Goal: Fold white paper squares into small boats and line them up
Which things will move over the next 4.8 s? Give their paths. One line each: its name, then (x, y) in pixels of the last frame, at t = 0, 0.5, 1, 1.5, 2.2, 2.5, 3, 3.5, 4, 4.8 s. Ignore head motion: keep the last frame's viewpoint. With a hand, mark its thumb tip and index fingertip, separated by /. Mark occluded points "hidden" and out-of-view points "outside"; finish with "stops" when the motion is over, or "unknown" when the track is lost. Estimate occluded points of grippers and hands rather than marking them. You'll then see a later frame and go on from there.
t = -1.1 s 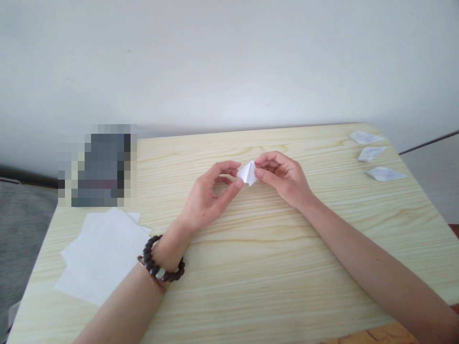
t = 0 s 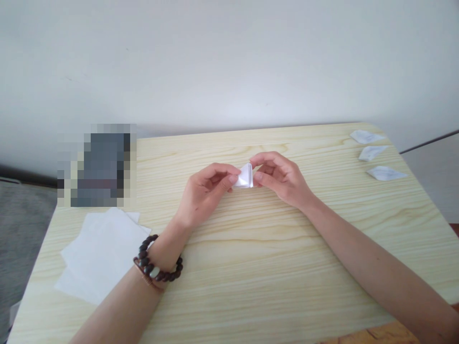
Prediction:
white folded paper boat: (245, 177) (239, 175) (240, 173) (241, 175) (238, 174) (243, 178) (242, 183) (238, 181) (238, 178) (241, 186)
left hand: (240, 180)/(240, 176) (246, 185)/(241, 169) (239, 177)/(241, 173) (240, 178)/(240, 173) (241, 183)/(243, 165) (241, 184)/(243, 163) (236, 185)/(235, 172) (236, 184)/(231, 184) (242, 179)/(238, 169) (244, 184)/(241, 183)
right hand: (254, 178)/(251, 165) (250, 177)/(249, 171) (249, 175)/(250, 178) (250, 179)/(250, 182) (244, 189)/(247, 183) (249, 184)/(250, 178) (247, 185)/(251, 191) (250, 186)/(243, 186) (252, 186)/(241, 187) (247, 183)/(244, 184)

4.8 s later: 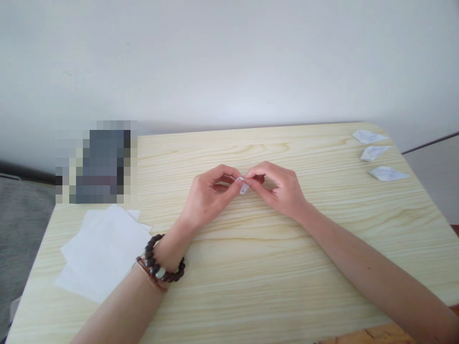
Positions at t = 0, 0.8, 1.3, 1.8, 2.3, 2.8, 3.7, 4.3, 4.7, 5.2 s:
white folded paper boat: (242, 184) (242, 189) (243, 188) (241, 186) (242, 186) (245, 172) (243, 175) (239, 178) (238, 178) (238, 186)
left hand: (246, 183)/(242, 182) (243, 186)/(240, 183) (242, 185)/(241, 181) (238, 184)/(238, 180) (241, 186)/(241, 183) (235, 169)/(229, 170) (240, 186)/(234, 183) (235, 184)/(231, 187) (232, 185)/(227, 186) (235, 189)/(235, 191)
right hand: (249, 182)/(246, 182) (248, 187)/(244, 185) (249, 185)/(250, 186) (246, 187)/(245, 184) (248, 184)/(247, 186) (263, 168)/(263, 170) (260, 171)/(258, 174) (249, 188)/(243, 180) (252, 185)/(249, 187) (249, 188)/(246, 191)

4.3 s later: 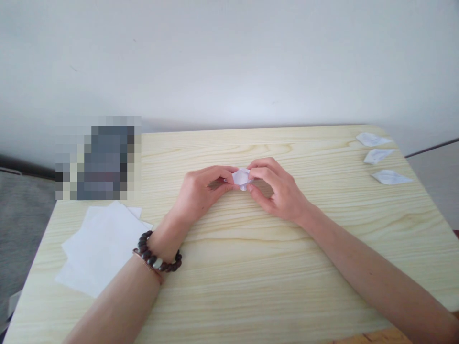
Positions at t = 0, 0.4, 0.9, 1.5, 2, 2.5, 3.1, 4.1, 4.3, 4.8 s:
right hand: (252, 188)/(246, 181) (255, 186)/(252, 187) (252, 188)/(248, 191) (247, 189)/(244, 184) (246, 187)/(240, 185) (246, 187)/(240, 187) (248, 190)/(245, 189) (249, 188)/(245, 188) (251, 188)/(246, 188) (252, 188)/(253, 187)

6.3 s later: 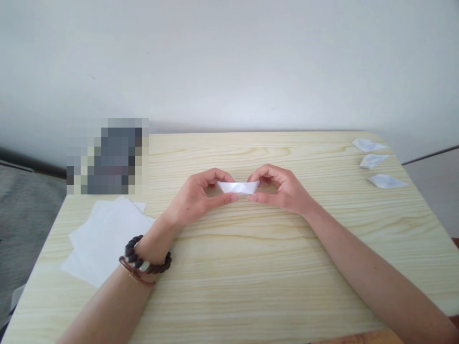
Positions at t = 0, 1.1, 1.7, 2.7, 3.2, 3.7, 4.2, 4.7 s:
white folded paper boat: (238, 187) (251, 182) (249, 172) (248, 178) (249, 182) (243, 179) (242, 181) (243, 175)
left hand: (239, 198)/(232, 186) (248, 184)/(241, 179) (250, 188)/(242, 184) (248, 187)/(243, 179) (250, 191)/(246, 188) (247, 183)/(245, 184) (249, 188)/(249, 181) (238, 183)/(239, 181)
right hand: (249, 200)/(252, 185) (262, 188)/(254, 160) (254, 186)/(253, 178) (254, 182)/(253, 188) (257, 188)/(253, 192) (251, 180)/(252, 170) (250, 185)/(247, 174) (251, 181)/(253, 168)

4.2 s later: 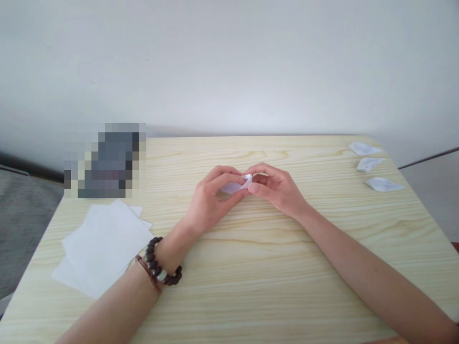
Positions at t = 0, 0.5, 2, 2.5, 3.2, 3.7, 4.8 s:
left hand: (247, 192)/(247, 185) (236, 187)/(237, 185) (233, 186)/(230, 179) (234, 189)/(237, 182) (238, 193)/(239, 178) (237, 195)/(238, 194) (237, 194)/(236, 195)
right hand: (248, 189)/(245, 178) (249, 185)/(251, 172) (246, 191)/(249, 181) (244, 195)/(243, 187) (249, 191)/(241, 190) (246, 192)/(241, 191) (242, 194)/(237, 194)

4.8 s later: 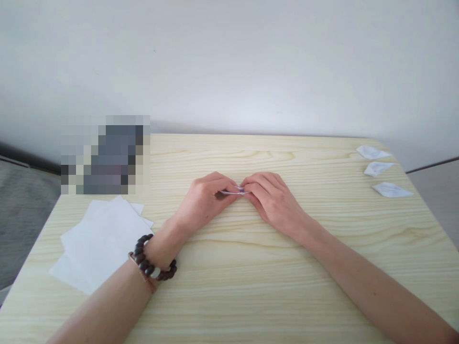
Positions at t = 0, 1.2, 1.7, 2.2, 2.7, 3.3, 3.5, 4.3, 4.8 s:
left hand: (241, 195)/(241, 195) (239, 187)/(238, 182) (241, 189)/(237, 187) (242, 195)/(242, 189) (245, 198)/(245, 188) (237, 189)/(241, 190) (238, 190)/(240, 191) (240, 190)/(237, 190) (239, 190)/(240, 192)
right hand: (246, 194)/(241, 194) (253, 186)/(253, 187) (255, 185)/(253, 177) (253, 188)/(256, 178) (250, 193)/(254, 179) (250, 195)/(249, 191) (251, 193)/(247, 193) (251, 191)/(248, 192) (253, 188)/(249, 192)

